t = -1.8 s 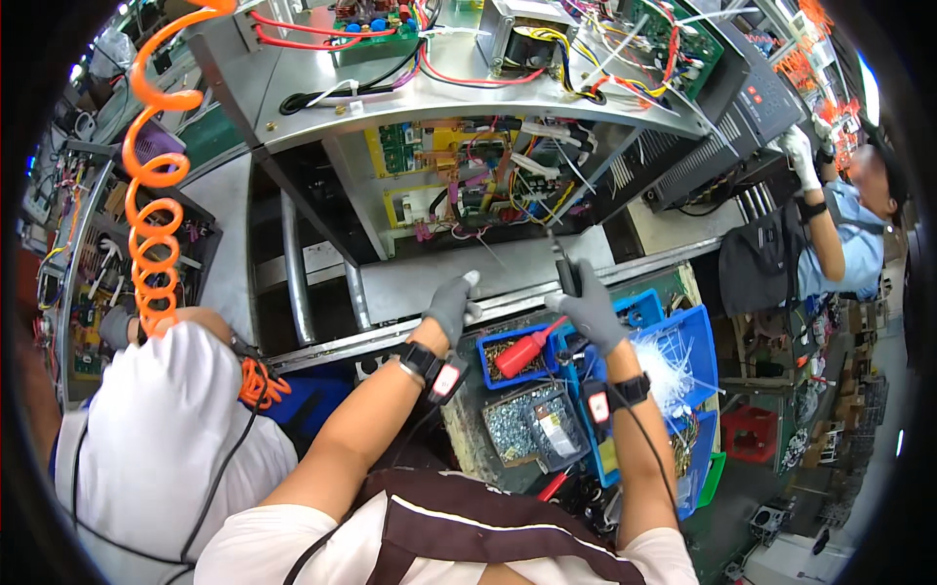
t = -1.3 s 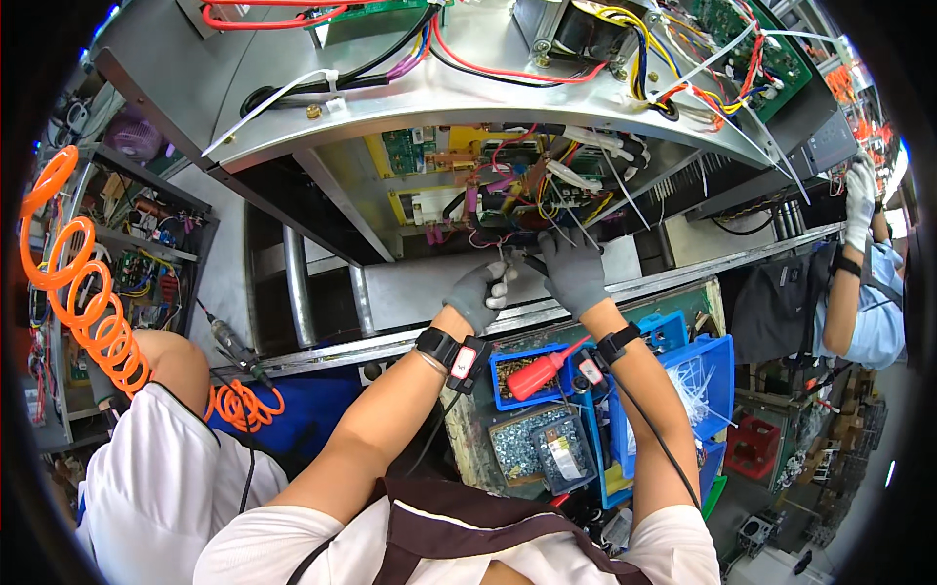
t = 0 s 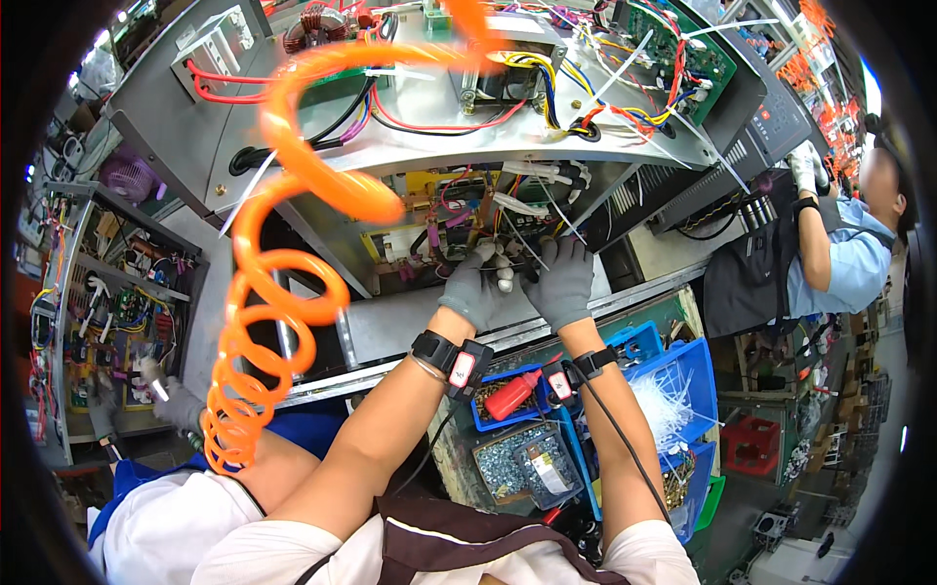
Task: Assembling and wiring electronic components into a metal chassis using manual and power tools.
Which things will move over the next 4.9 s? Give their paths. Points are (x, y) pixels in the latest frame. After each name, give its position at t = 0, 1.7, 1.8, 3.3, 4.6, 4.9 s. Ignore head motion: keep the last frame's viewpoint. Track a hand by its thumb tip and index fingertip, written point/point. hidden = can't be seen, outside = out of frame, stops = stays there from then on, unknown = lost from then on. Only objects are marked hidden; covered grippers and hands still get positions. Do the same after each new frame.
black-handled cutting pliers: (527, 269) (522, 274) (525, 277) hidden (596, 187) (625, 237)
bunch of white cable tie offcuts: hidden hidden hidden (591, 199) (607, 188) (554, 223)
left hand: (490, 246)/(497, 248) (494, 237)/(504, 247) (493, 241)/(503, 251) (589, 207)/(603, 212) (615, 173)/(623, 192) (571, 229)/(584, 229)
right hand: (528, 278)/(547, 244) (531, 286)/(543, 257) (531, 295)/(543, 266) (576, 225)/(589, 212) (583, 205)/(600, 195) (614, 262)/(634, 227)

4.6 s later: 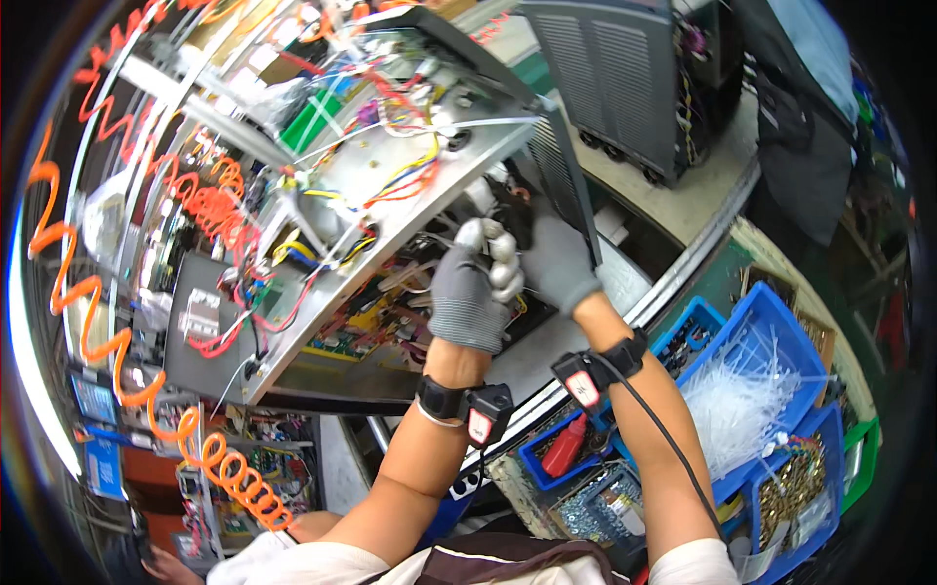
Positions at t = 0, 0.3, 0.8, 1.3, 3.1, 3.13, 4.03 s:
black-handled cutting pliers: (520, 219) (556, 255) (463, 209) (450, 245) (497, 285) (494, 283) hidden
bunch of white cable tie offcuts: (471, 241) (459, 300) (385, 230) (371, 309) (443, 295) (442, 293) (433, 294)
left hand: (472, 220)/(491, 230) (474, 296)/(492, 285) (386, 205)/(407, 213) (383, 281)/(397, 312) (441, 286)/(452, 284) (439, 285)/(449, 284) (434, 282)/(439, 288)
right hand: (515, 247)/(533, 222) (555, 291)/(564, 236) (485, 232)/(454, 154) (463, 272)/(456, 213) (509, 297)/(496, 253) (504, 296)/(491, 252) (490, 278)/(484, 247)

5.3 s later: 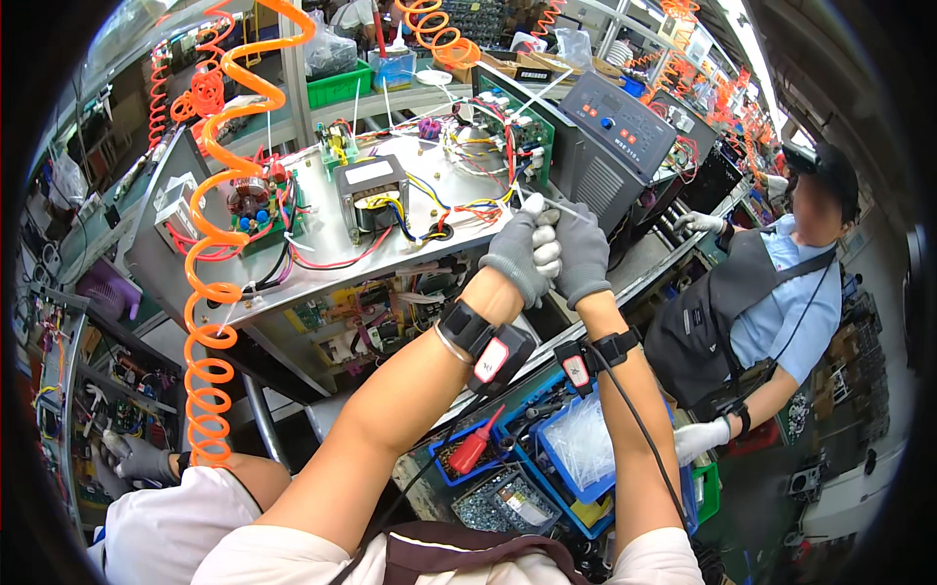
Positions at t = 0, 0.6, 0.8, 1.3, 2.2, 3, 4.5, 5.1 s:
black-handled cutting pliers: hidden hidden (555, 224) (423, 277) (318, 293) (362, 255) (520, 154) (518, 144)
bunch of white cable tie offcuts: (533, 203) (507, 205) (507, 211) (303, 334) (248, 296) (331, 222) (557, 90) (446, 83)
left hand: (540, 196)/(547, 218) (518, 195)/(513, 215) (525, 204)/(532, 212) (313, 326)/(320, 320) (261, 287)/(269, 297) (327, 244)/(315, 218) (548, 107)/(533, 104) (433, 99)/(426, 100)
right hand: (557, 229)/(564, 217) (548, 222)/(552, 207) (547, 240)/(554, 214) (443, 295)/(422, 221) (344, 312)/(327, 266) (360, 274)/(362, 222) (505, 178)/(548, 156) (528, 172)/(531, 119)

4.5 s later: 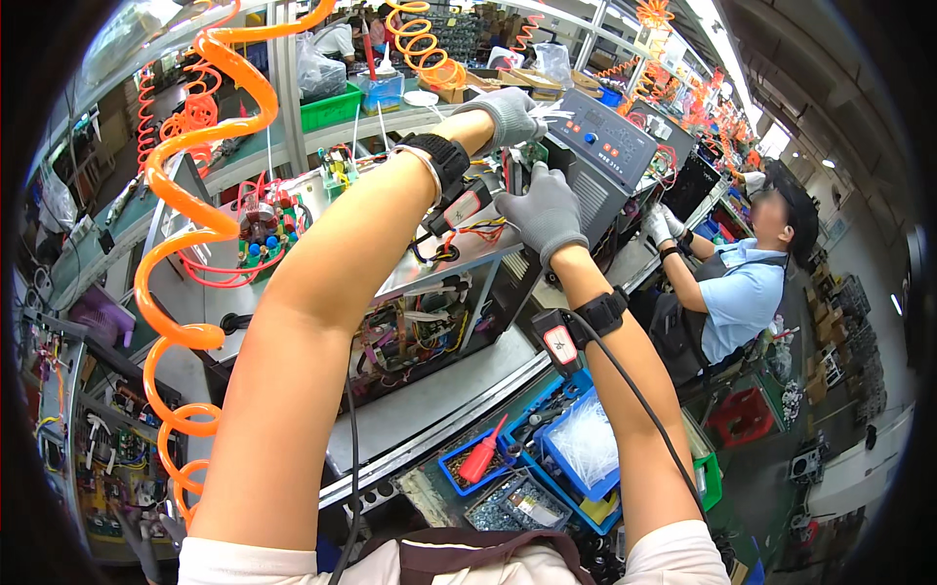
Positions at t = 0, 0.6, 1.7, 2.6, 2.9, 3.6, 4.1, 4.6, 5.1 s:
black-handled cutting pliers: (515, 175) (516, 168) (461, 148) (496, 107) (496, 150) (527, 376) (462, 449) (371, 152) (306, 171)
bunch of white cable tie offcuts: (548, 113) (441, 108) (439, 133) (381, 65) (396, 120) (475, 376) (149, 485) (68, 176) (307, 116)
left hand: (540, 130)/(525, 126) (429, 123)/(421, 124) (427, 155)/(423, 161) (387, 77)/(399, 82) (354, 82)/(370, 62) (507, 404)/(507, 418) (149, 463)/(162, 487) (77, 155)/(84, 189) (289, 124)/(283, 125)
right hand: (503, 199)/(540, 176) (527, 194)/(528, 144) (482, 163)/(479, 147) (503, 131)/(499, 102) (502, 136)/(473, 127) (538, 417)/(496, 347) (492, 430)/(434, 431) (383, 183)/(378, 148) (323, 169)/(316, 152)

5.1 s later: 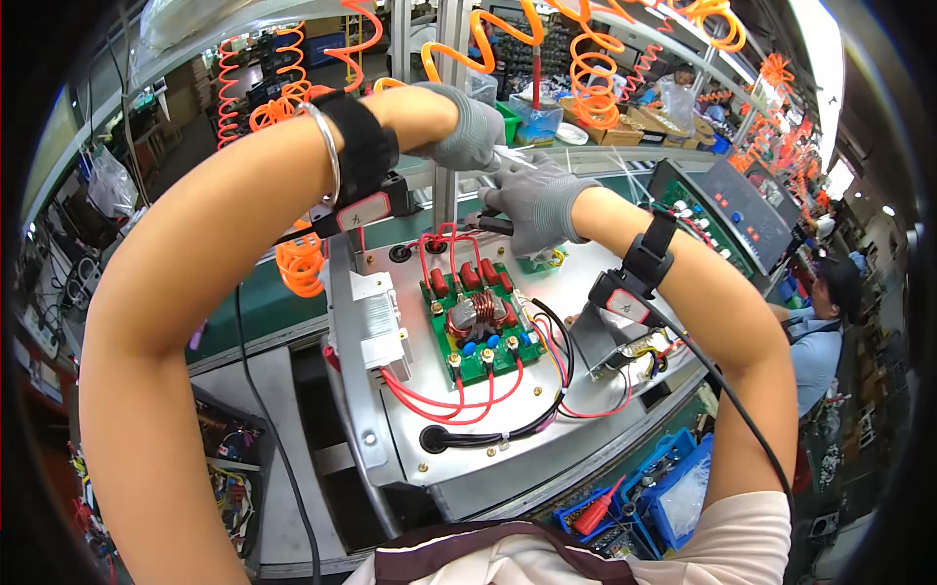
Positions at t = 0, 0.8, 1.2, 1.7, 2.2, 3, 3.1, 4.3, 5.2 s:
black-handled cutting pliers: (492, 224) (483, 224) (477, 228) (616, 213) (573, 225) hidden hidden (581, 214) (664, 174)
bunch of white cable tie offcuts: (507, 158) (466, 195) (457, 196) (550, 138) (558, 166) (585, 170) (580, 170) (576, 174) (656, 151)
left hand: (484, 165)/(466, 159) (429, 198)/(425, 193) (424, 198)/(421, 195) (543, 166)/(512, 147) (548, 175)/(530, 168) (570, 169)/(564, 166) (566, 173)/(562, 171) (566, 188)/(552, 193) (648, 155)/(638, 154)
right hand: (518, 228)/(504, 201) (515, 239)/(496, 215) (512, 241)/(498, 219) (639, 235)/(626, 216) (591, 244)/(589, 224) (609, 221)/(605, 212) (606, 218)/(604, 211) (597, 241)/(604, 215) (688, 201)/(683, 183)

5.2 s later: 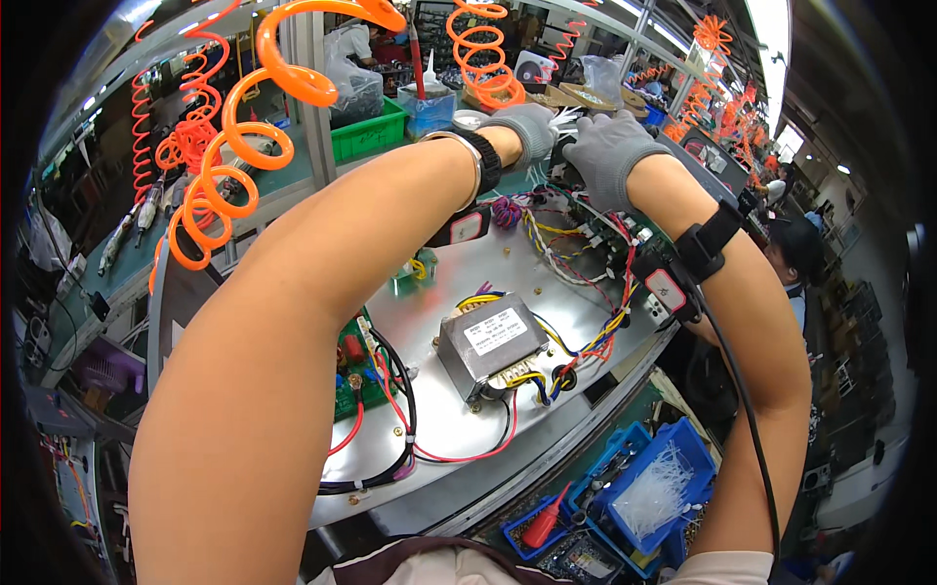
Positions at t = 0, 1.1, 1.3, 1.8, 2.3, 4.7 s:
black-handled cutting pliers: (568, 151) hidden hidden (670, 111) (677, 496) hidden
bunch of white cable tie offcuts: (562, 126) hidden hidden hidden outside outside
left hand: (551, 132)/(542, 133) (525, 183)/(520, 175) (488, 171)/(480, 161) (561, 67)/(518, 63) outside outside
right hand: (601, 179)/(595, 158) (585, 166)/(580, 161) (549, 158)/(545, 158) (681, 151)/(664, 81) (707, 472)/(699, 420) outside

